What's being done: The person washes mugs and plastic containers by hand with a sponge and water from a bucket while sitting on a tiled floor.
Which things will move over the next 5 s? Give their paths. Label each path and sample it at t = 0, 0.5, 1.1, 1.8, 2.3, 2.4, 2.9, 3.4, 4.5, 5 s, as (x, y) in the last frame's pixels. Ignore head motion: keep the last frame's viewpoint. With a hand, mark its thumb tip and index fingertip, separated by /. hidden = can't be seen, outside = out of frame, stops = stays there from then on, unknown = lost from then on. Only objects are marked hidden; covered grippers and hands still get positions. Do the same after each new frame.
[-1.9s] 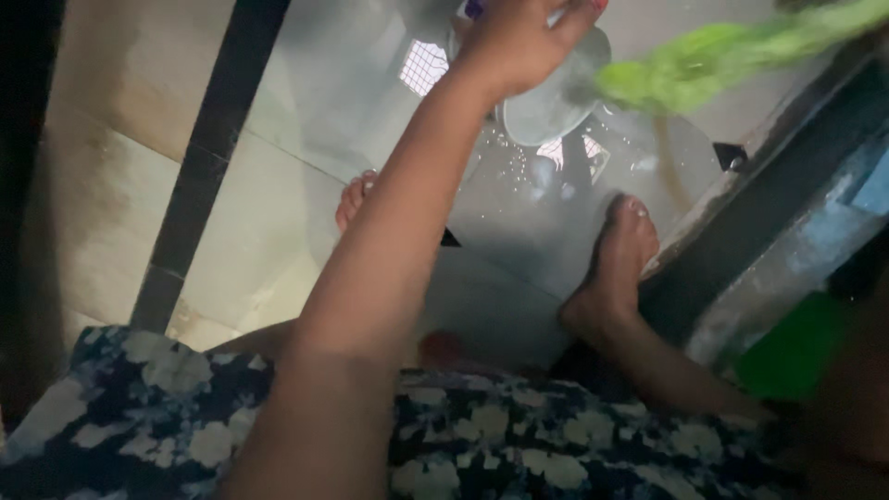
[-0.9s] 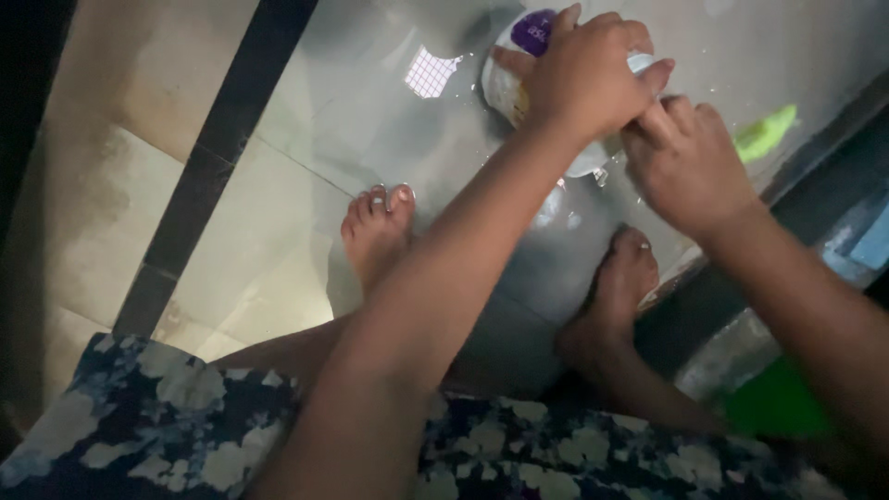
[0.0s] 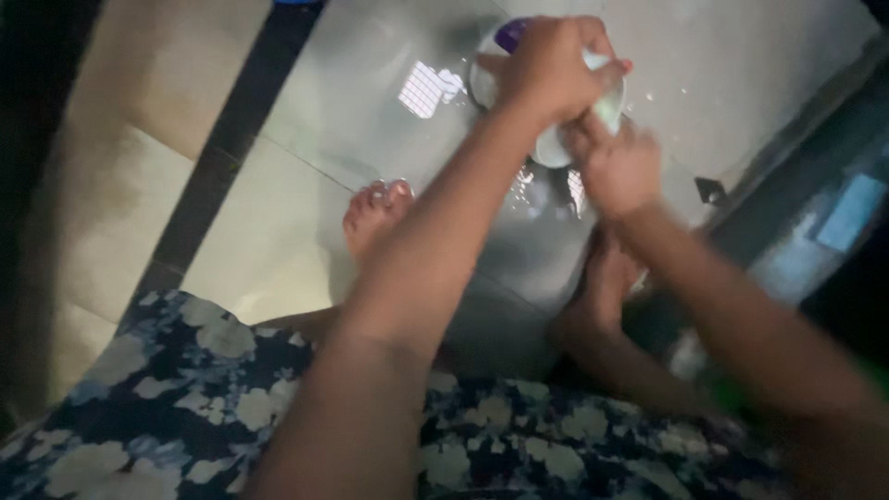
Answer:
white plastic tub with orange and purple label: (551, 86) (538, 83) (541, 92) (555, 92) (550, 106) (535, 96) (526, 76) (533, 94) (533, 79) (532, 92)
lime green scrubbing cloth: (606, 111) (674, 111) (569, 162) (532, 195) (594, 161) (601, 137) hidden hidden hidden (656, 152)
left hand: (630, 65)/(603, 57) (621, 74)/(595, 59) (644, 94)/(622, 77) (628, 98)/(607, 83) (615, 79)/(593, 68) (621, 72)/(597, 60) (607, 91)/(598, 75) (622, 124)/(615, 112) (636, 102)/(627, 87) (634, 84)/(616, 69)
right hand: (583, 150)/(563, 124) (593, 134)/(578, 113) (579, 181)/(578, 150) (537, 214)/(536, 165) (588, 160)/(609, 140) (595, 152)/(617, 130) (535, 165)/(532, 143) (529, 164)/(534, 127) (576, 197)/(557, 161) (594, 161)/(580, 127)

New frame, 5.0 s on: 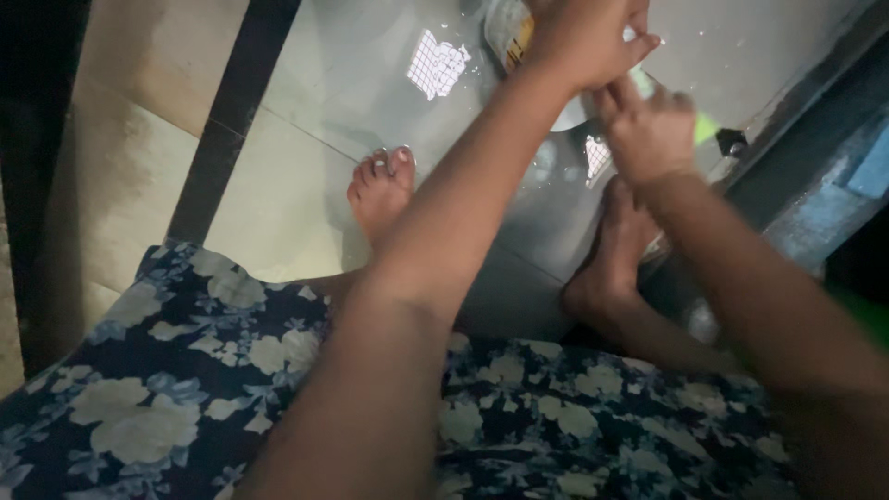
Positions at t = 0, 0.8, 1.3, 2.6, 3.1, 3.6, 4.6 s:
white plastic tub with orange and purple label: (553, 53) (559, 46) (573, 48) (585, 27) (579, 44) (585, 45) (594, 36)
lime green scrubbing cloth: (681, 118) (517, 210) (525, 201) (569, 112) (630, 69) (660, 69) (754, 74)
left hand: (662, 43)/(643, 27) (666, 55)/(652, 43) (670, 60)/(648, 52) outside outside/(624, 5) (700, 2)/(662, 9) (700, 21)/outside
right hand: (614, 128)/(602, 92) (533, 153)/(544, 111) (538, 161)/(554, 116) (554, 108)/(575, 93) (602, 88)/(608, 63) (639, 100)/(627, 66) (655, 104)/(623, 70)

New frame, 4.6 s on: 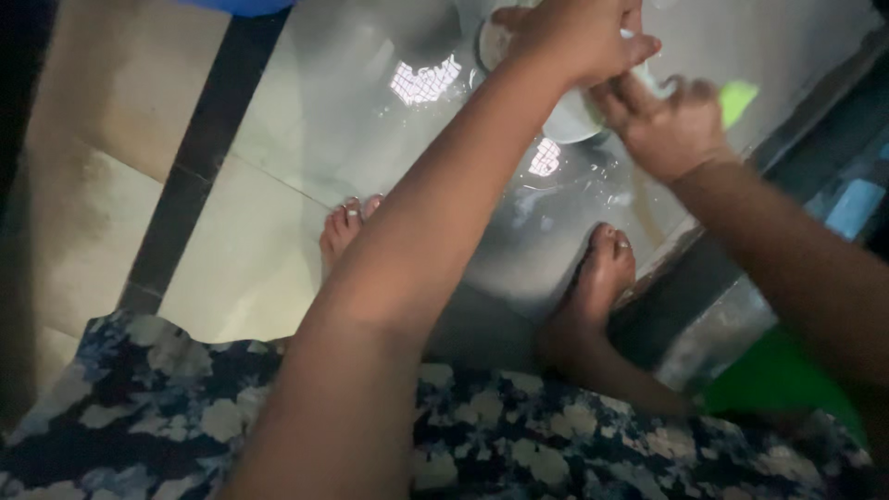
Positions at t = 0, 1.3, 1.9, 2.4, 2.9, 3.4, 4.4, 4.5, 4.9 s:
white plastic tub with orange and purple label: (556, 69) (564, 60) (616, 69) (591, 88) (583, 107) (598, 165) (602, 193) (605, 185) (608, 200)
lime green scrubbing cloth: (715, 100) (518, 173) (542, 160) (650, 111) (663, 98) (610, 144) (614, 172) hidden hidden
left hand: (655, 54)/(624, 30) (653, 73)/(630, 51) (662, 33)/(665, 2) (635, 24)/(618, 19) (578, 41)/(584, 39) (618, 111)/(612, 114) (631, 143)/(628, 146) (632, 141)/(632, 145) (637, 144)/(636, 148)
right hand: (624, 131)/(590, 99) (502, 163)/(526, 127) (556, 132)/(583, 93) (641, 157)/(667, 79) (640, 117)/(720, 99) (565, 183)/(583, 165) (580, 230)/(577, 211) (577, 240)/(569, 229) (570, 224)/(575, 220)

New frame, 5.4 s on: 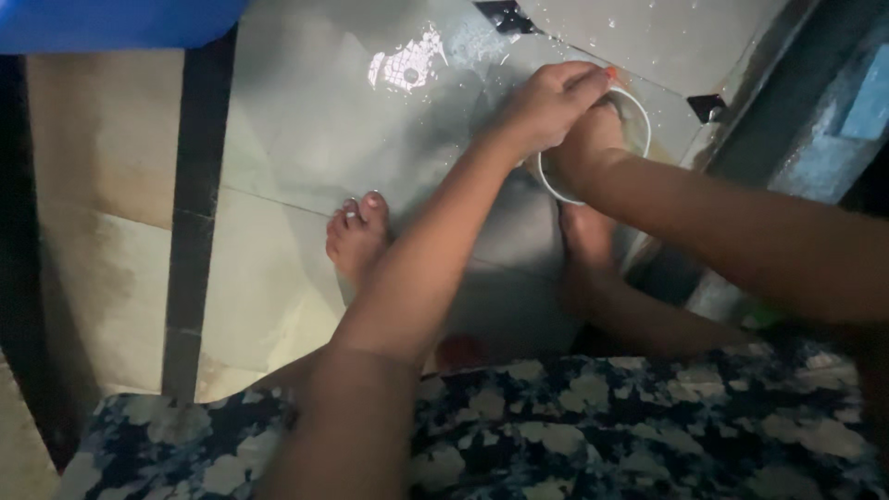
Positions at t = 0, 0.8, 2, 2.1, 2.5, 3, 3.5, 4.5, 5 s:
white plastic tub with orange and purple label: (590, 142) (581, 141) (571, 132) (573, 138) (580, 128) (569, 103) (543, 81) (526, 18) (507, 44)
lime green scrubbing cloth: hidden hidden (618, 118) (605, 130) (557, 172) (662, 104) outside (499, 88) (472, 102)
left hand: (604, 74)/(607, 77) (599, 85)/(601, 82) (586, 78)/(595, 79) (586, 76)/(593, 76) (590, 65)/(594, 69) (597, 49)/(586, 46) (506, 60)/(515, 31) (514, 27)/outside outside
right hand: (541, 132)/(546, 113) (558, 91)/(562, 88) (543, 125)/(544, 124) (545, 130)/(549, 127) (531, 132)/(528, 135) (696, 92)/(662, 78) outside (505, 2)/outside outside/(475, 5)

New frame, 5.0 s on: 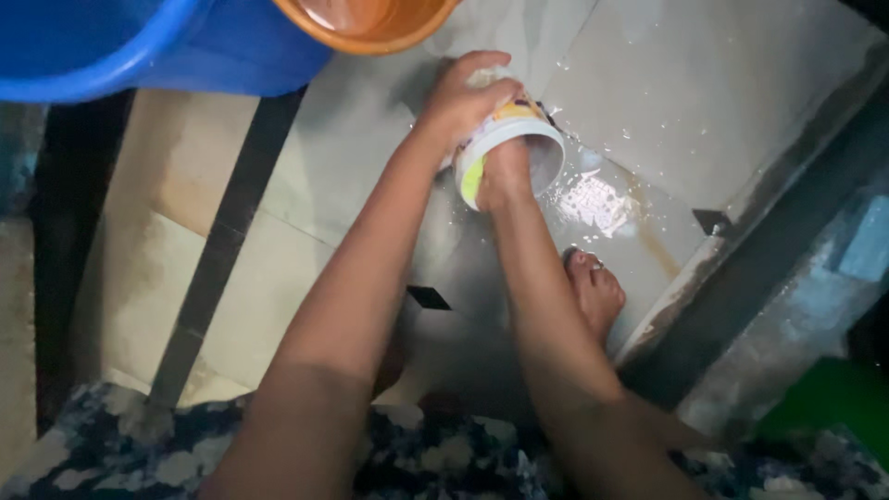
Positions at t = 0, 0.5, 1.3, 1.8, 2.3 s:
white plastic tub with orange and purple label: (507, 139) (494, 144) (490, 124) (513, 99) (495, 94)
lime green scrubbing cloth: (472, 181) (498, 197) (538, 224) (651, 122) (603, 137)
left hand: (512, 92)/(502, 65) (512, 88)/(488, 59) (477, 65)/(447, 65) (515, 137)/(445, 118) (475, 79)/(441, 64)
right hand: (507, 98)/(486, 98) (477, 143)/(480, 118) (498, 183)/(499, 154) (647, 107)/(680, 67) (618, 104)/(636, 85)

